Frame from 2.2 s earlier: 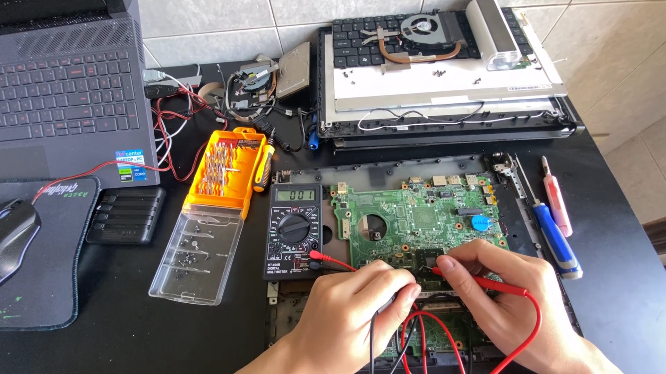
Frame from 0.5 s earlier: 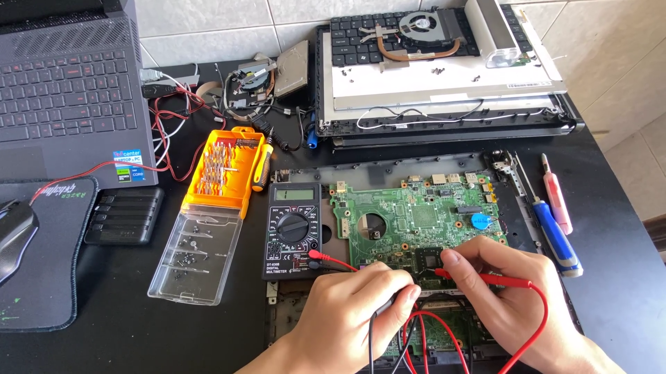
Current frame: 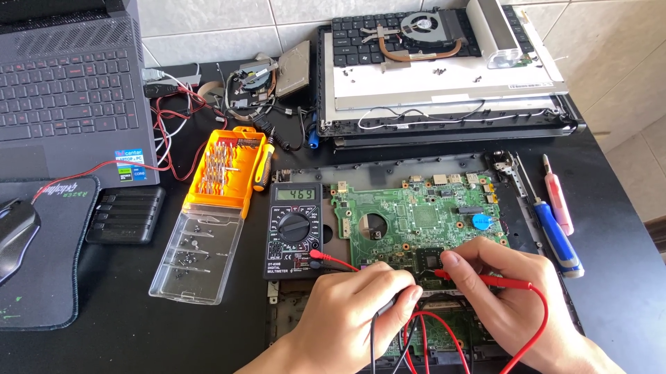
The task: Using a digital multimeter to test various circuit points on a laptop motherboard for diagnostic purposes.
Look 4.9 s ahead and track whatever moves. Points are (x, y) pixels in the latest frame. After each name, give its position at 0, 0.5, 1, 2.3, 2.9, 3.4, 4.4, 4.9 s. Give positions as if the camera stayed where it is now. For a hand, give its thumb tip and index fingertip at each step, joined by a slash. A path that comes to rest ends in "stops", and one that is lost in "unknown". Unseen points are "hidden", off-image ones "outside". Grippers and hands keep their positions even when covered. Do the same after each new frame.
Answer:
red multimeter probe: (485, 279) (485, 280) (485, 281) (468, 311) (458, 311) (456, 309) (425, 310) (335, 319)
black multimeter probe: (387, 305) (388, 305) (388, 305) (336, 308) (343, 304) (345, 304) (349, 338) (311, 332)
left hand: (412, 291)/(413, 292) (412, 291)/(413, 292) (413, 290)/(412, 293) (362, 277)/(336, 319) (369, 276)/(345, 314) (370, 277)/(346, 315) (382, 348)/(401, 277) unknown
right hand: (449, 259)/(448, 271) (447, 260)/(447, 272) (447, 261)/(447, 272) (430, 306)/(425, 308) (422, 313)/(416, 310) (420, 315)/(414, 309) (410, 314)/(397, 273) (340, 348)/(329, 317)

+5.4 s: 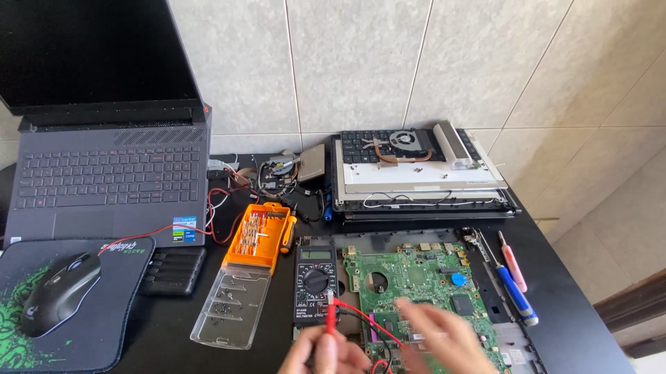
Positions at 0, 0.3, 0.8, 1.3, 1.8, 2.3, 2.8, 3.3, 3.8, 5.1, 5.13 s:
red multimeter probe: (331, 326) (353, 311) (362, 313) (346, 308) (338, 309) (319, 304) (301, 332) (276, 345) (290, 368) (285, 335) (285, 335)
black multimeter probe: (311, 355) (322, 289) (335, 294) (325, 293) (320, 296) (298, 293) hidden hidden hidden hidden hidden
green laptop motherboard: (416, 303) (415, 297) (420, 302) (480, 269) (469, 279) (522, 262) (350, 286) (330, 303) (335, 296) (435, 300) (437, 302)
left hand: (329, 336)/(347, 343) (350, 313)/(350, 286) (357, 316)/(360, 323) (340, 310)/(354, 318) (335, 312)/(348, 330) (315, 312)/(334, 322) (296, 333)/(317, 331) (258, 336)/(263, 317) (259, 340)/(249, 338) (273, 329)/(300, 335) (273, 329)/(300, 335)
right hand: (398, 303)/(400, 309) (440, 324)/(476, 291) (479, 295)/(484, 285) (539, 262)/(551, 259) (522, 279)/(521, 273) (557, 288)/(555, 293) (359, 333)/(362, 304) (361, 272)/(359, 244) (345, 251)/(360, 256) (454, 254)/(454, 275) (455, 255)/(454, 274)

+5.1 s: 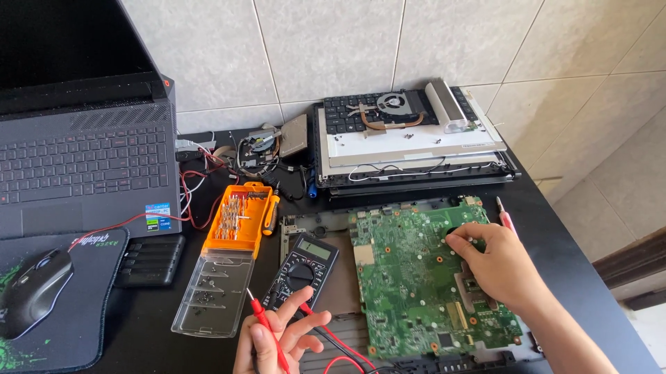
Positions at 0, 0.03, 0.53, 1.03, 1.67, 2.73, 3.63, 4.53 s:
red multimeter probe: (268, 330) (269, 331) (270, 335) (394, 355) (522, 322) (419, 293) stops
black multimeter probe: hidden hidden hidden hidden (311, 324) hidden (345, 269) (341, 302)
black digital multimeter: (301, 276) (301, 276) (301, 276) (301, 276) (301, 276) (301, 276) (306, 258) (318, 255)
right hand: (451, 234)/(451, 256) (451, 234)/(451, 255) (460, 250)/(455, 244) (381, 356)/(395, 352) (478, 299)/(478, 285) (393, 286)/(396, 284) (398, 284)/(398, 286) (395, 291)/(400, 292)

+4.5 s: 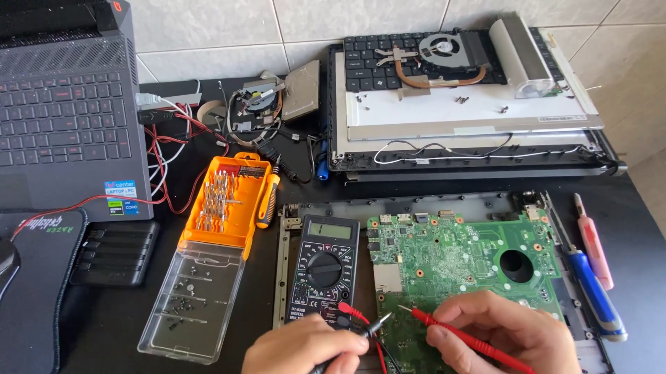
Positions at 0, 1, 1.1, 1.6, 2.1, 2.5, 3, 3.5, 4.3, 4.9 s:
black multimeter probe: (354, 341) (343, 353) (336, 357) (342, 367) (341, 366) (334, 365) stops
left hand: (351, 348)/(346, 362) (357, 340)/(377, 337) (364, 342)/(378, 340) (374, 359)/(382, 351) (375, 363)/(384, 354) (370, 362)/(381, 354) stops
right hand: (428, 331)/(434, 333) (430, 328)/(417, 334) (430, 326)/(419, 332) (434, 318)/(418, 321) (437, 320)/(423, 323) (431, 321)/(421, 320) (430, 324)/(420, 322) stops

